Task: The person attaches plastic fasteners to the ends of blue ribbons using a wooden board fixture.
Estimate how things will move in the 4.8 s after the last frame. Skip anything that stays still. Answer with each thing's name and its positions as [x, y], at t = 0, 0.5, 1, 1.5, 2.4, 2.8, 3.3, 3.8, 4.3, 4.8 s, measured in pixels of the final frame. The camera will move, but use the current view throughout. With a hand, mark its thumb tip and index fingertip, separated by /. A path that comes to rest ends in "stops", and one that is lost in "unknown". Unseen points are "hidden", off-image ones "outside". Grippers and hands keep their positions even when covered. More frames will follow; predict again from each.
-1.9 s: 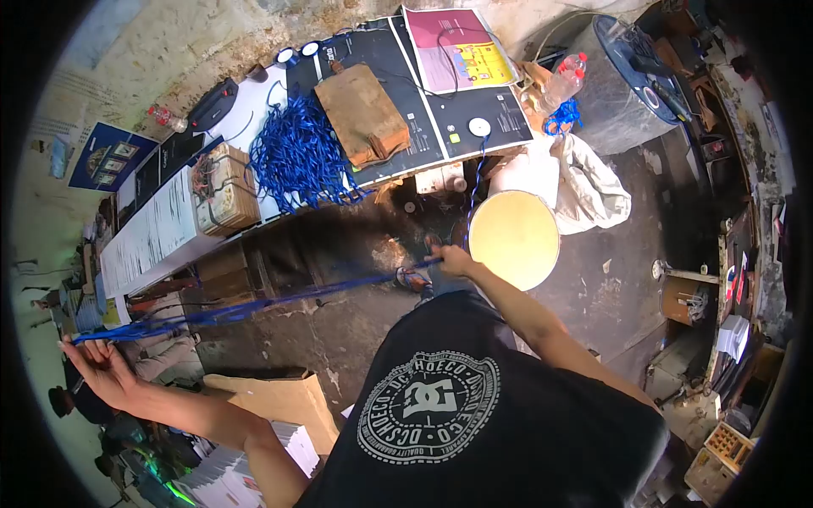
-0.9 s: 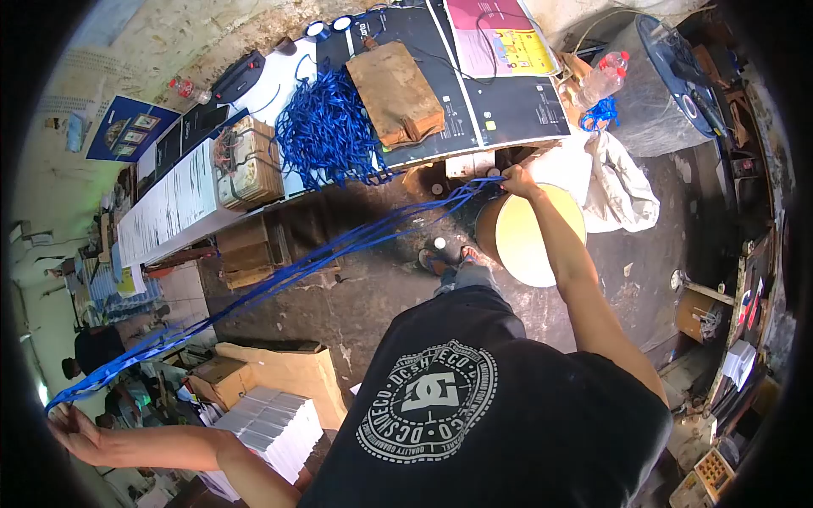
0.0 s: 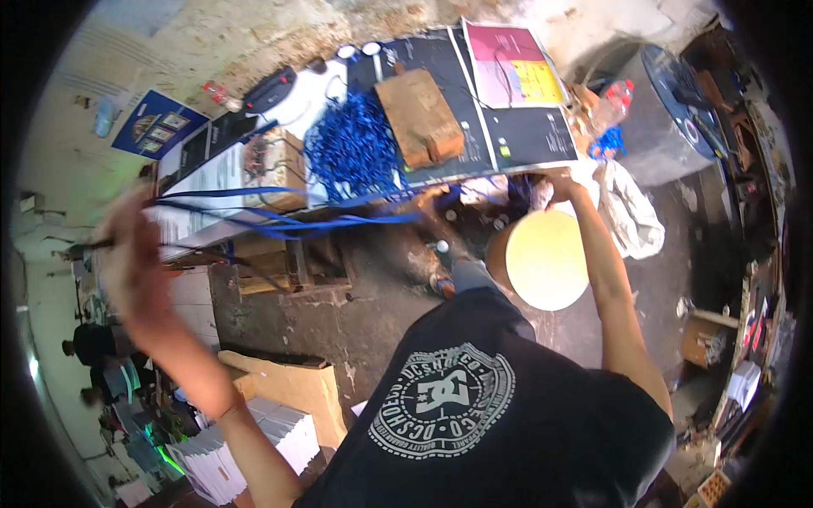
bunch of long blue ribbon strands: [330, 218] [392, 186] [380, 158] [448, 122] [364, 122] [362, 123] [354, 121] [356, 135] [312, 175] [313, 202]
thin black pen-like tool: [102, 244] [323, 200] [322, 174] [384, 141] [349, 119] [347, 125] hidden hidden hidden hidden
left hand: [139, 217]/[138, 192] [374, 172]/[379, 173] [349, 151]/[356, 150] [400, 140]/[398, 152] [356, 117]/[372, 109] [354, 126]/[367, 115] [357, 120]/[372, 117] [340, 126]/[354, 120] [244, 182]/[257, 169] [252, 219]/[262, 210]
right hand: [542, 196]/[539, 179] [392, 198]/[388, 173] [402, 154]/[399, 158] [453, 125]/[457, 131] [378, 131]/[374, 140] [373, 131]/[369, 140] [369, 128]/[363, 134] [367, 146]/[364, 145] [389, 167]/[411, 173] [398, 175]/[421, 183]

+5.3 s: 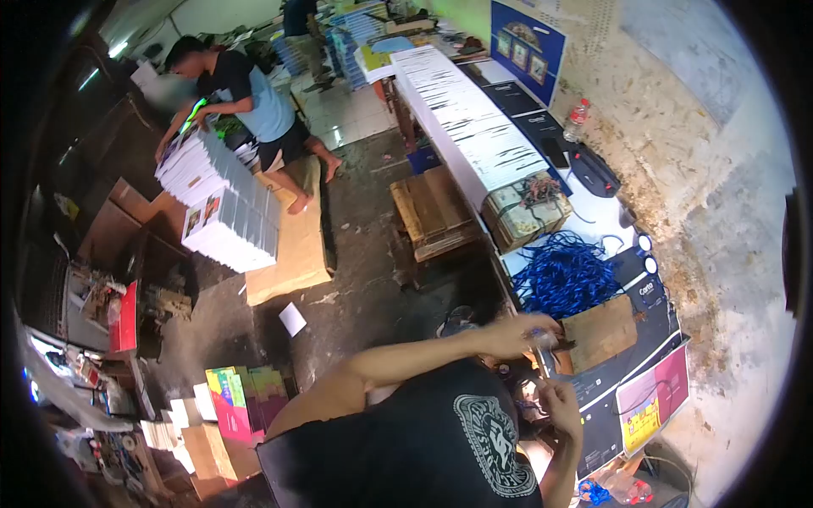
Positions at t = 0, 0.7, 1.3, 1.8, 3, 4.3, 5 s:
bunch of long blue ribbon strands: [544, 361] [620, 338] [639, 317] [636, 316] [631, 319] [630, 396] [566, 458]
thin black pen-like tool: hidden hidden hidden hidden hidden [601, 257] [624, 193]
left hand: [549, 342]/[554, 330] [620, 331]/[607, 334] [635, 309]/[625, 309] [635, 307]/[625, 306] [631, 313]/[621, 311] [611, 264]/[602, 269] [604, 255]/[596, 248]
right hand: [542, 382]/[537, 401] [627, 344]/[617, 351] [643, 320]/[637, 327] [641, 324]/[634, 330] [636, 325]/[632, 329] [632, 397]/[622, 400] [586, 466]/[573, 465]

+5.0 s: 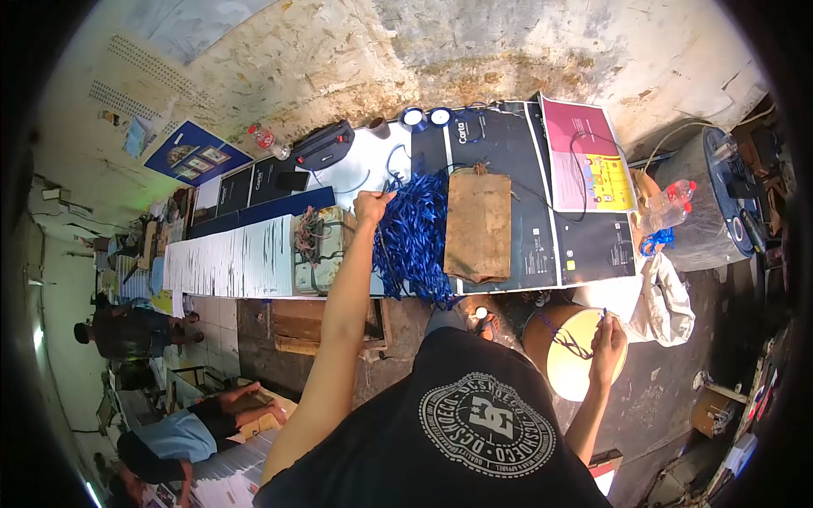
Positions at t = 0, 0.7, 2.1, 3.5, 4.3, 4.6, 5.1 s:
bunch of long blue ribbon strands: [587, 338] [618, 287] [542, 319] [548, 309] [541, 293] [539, 287] [529, 282]
thin black pen-like tool: [307, 189] [200, 154] [500, 311] hidden hidden hidden hidden
left hand: [394, 193]/[385, 198] [224, 135]/[230, 137] [536, 302]/[535, 311] [544, 306]/[548, 296] [545, 304]/[549, 296] [543, 300]/[550, 299] [538, 287]/[542, 292]
right hand: [610, 318]/[600, 330] [626, 286]/[614, 305] [549, 335]/[551, 327] [564, 330]/[554, 329] [549, 311]/[545, 312] [545, 305]/[541, 306] [537, 301]/[533, 300]

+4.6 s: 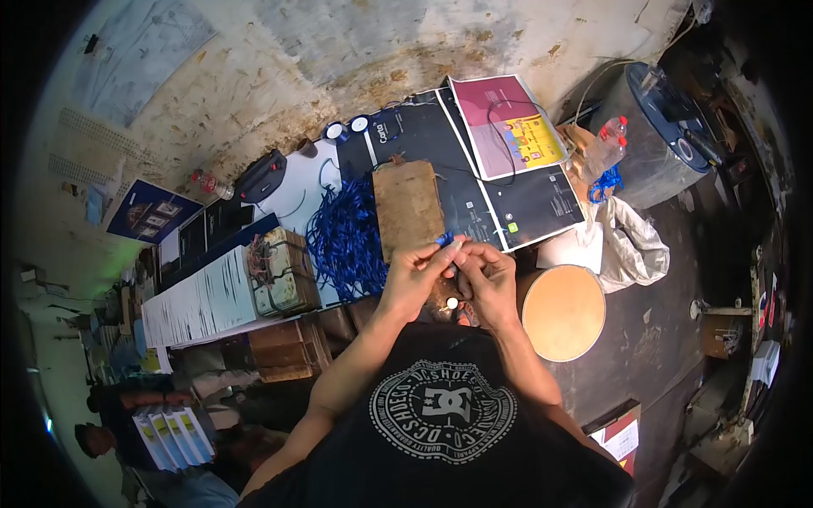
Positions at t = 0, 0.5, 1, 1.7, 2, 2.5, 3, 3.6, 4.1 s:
bunch of long blue ribbon strands: [446, 239] [435, 237] [430, 246] [374, 223] [375, 230] [392, 282] [434, 298] [388, 208] [389, 171]
left hand: [452, 249]/[463, 248] [444, 239]/[453, 244] [409, 222]/[423, 217] [287, 182]/[298, 176] [285, 182]/[296, 176] [315, 254]/[323, 248] [435, 300]/[438, 286] [382, 208]/[380, 222] [381, 175]/[378, 188]
right hand: [458, 254]/[454, 257] [448, 252]/[445, 253] [431, 265]/[428, 261] [452, 258]/[462, 280] [446, 271]/[462, 289] [471, 312]/[469, 315] [436, 324]/[443, 334] [396, 203]/[399, 210] [394, 164]/[403, 177]

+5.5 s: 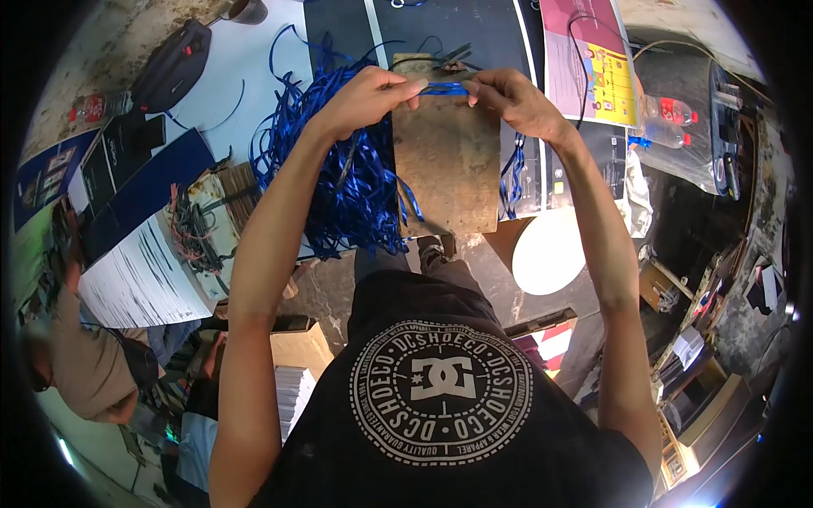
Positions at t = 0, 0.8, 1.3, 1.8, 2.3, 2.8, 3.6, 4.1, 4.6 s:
bunch of long blue ribbon strands: [443, 89] [437, 154] [443, 105] [438, 119] [440, 140] [446, 76] [446, 152] [592, 176] [621, 270]
left hand: [422, 86]/[409, 112] [418, 147]/[409, 170] [423, 100]/[416, 105] [418, 118]/[408, 117] [420, 136]/[415, 148] [420, 69]/[414, 75] [419, 145]/[412, 152] [281, 247]/[314, 238] [293, 155]/[305, 150]
right hand: [471, 87]/[475, 103] [464, 147]/[465, 154] [470, 102]/[470, 107] [463, 115]/[462, 115] [462, 139]/[465, 139] [475, 77]/[473, 78] [472, 146]/[474, 148] [607, 180]/[592, 176] [627, 270]/[612, 283]

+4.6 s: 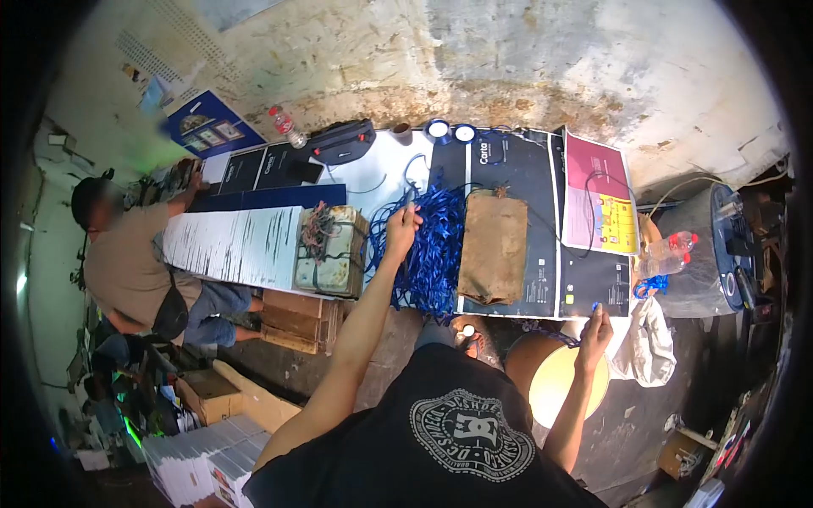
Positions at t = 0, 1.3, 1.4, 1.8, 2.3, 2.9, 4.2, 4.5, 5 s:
bunch of long blue ribbon strands: [596, 309] [577, 304] [580, 301] [595, 315] [516, 340] [508, 332] [478, 347] [483, 347] [545, 320]
thin black pen-like tool: hidden [289, 129] [273, 135] [363, 226] [484, 344] [474, 336] hidden hidden hidden
left hand: [413, 206]/[417, 211] [285, 115]/[303, 109] [266, 123]/[286, 113] [385, 330]/[390, 319] [512, 356]/[518, 335] [504, 332]/[509, 323] [472, 320]/[485, 307] [483, 328]/[496, 317] [415, 263]/[413, 265]
right hand: [600, 308]/[591, 323] [582, 304]/[575, 321] [585, 302]/[576, 319] [605, 306]/[593, 320] [522, 342]/[507, 338] [509, 343]/[509, 338] [487, 353]/[487, 351] [494, 351]/[491, 350] [546, 330]/[545, 330]

